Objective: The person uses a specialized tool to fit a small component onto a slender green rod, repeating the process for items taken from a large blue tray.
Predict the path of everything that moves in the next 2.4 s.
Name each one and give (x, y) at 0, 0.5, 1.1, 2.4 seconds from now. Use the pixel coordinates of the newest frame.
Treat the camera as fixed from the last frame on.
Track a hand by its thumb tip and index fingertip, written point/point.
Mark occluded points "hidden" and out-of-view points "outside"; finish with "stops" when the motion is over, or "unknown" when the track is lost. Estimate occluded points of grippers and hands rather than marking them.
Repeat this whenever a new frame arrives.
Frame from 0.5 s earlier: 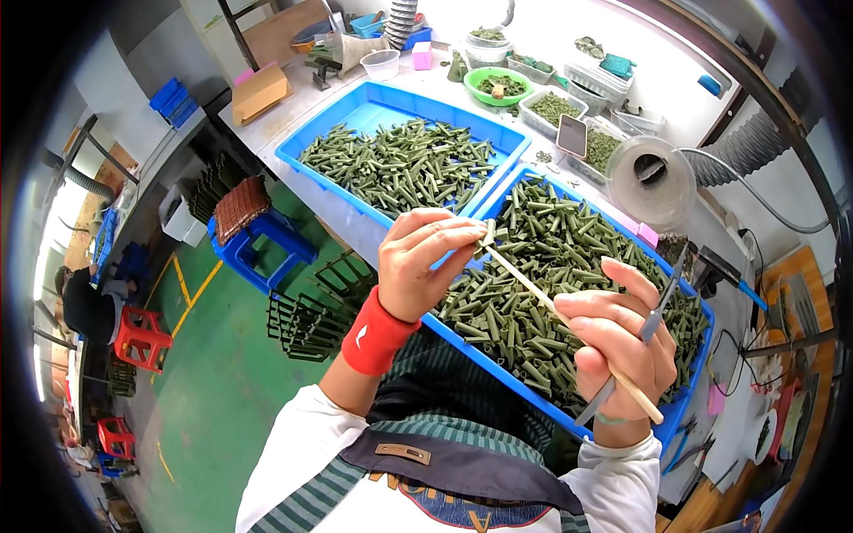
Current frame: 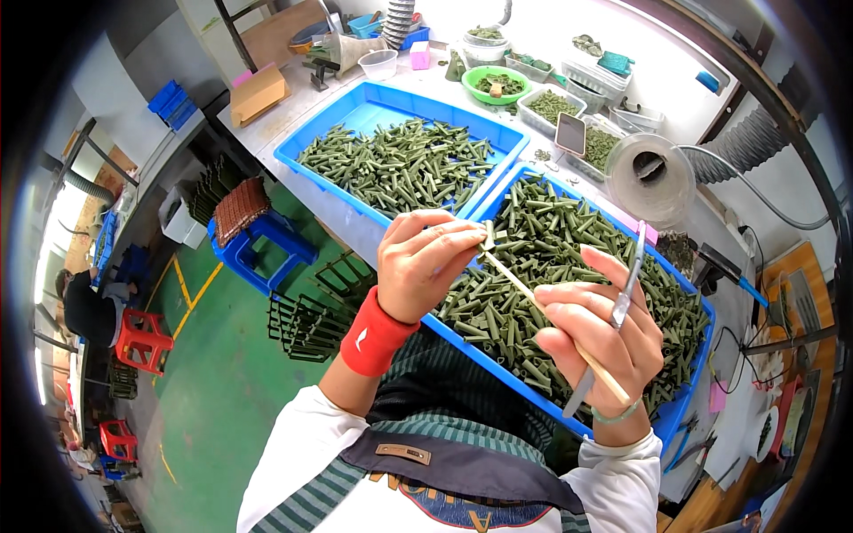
long wooden stick tool: (556, 325) (574, 318) (555, 318) (565, 315)
slim metal knife: (617, 320) (642, 326) (610, 315) (621, 312)
left hand: (476, 246)/(481, 234) (451, 243)/(467, 228) (462, 248)/(470, 231) unknown
right hand: (517, 331)/(550, 308) (567, 336)/(579, 312) (529, 324)/(548, 302) (538, 317)/(559, 298)

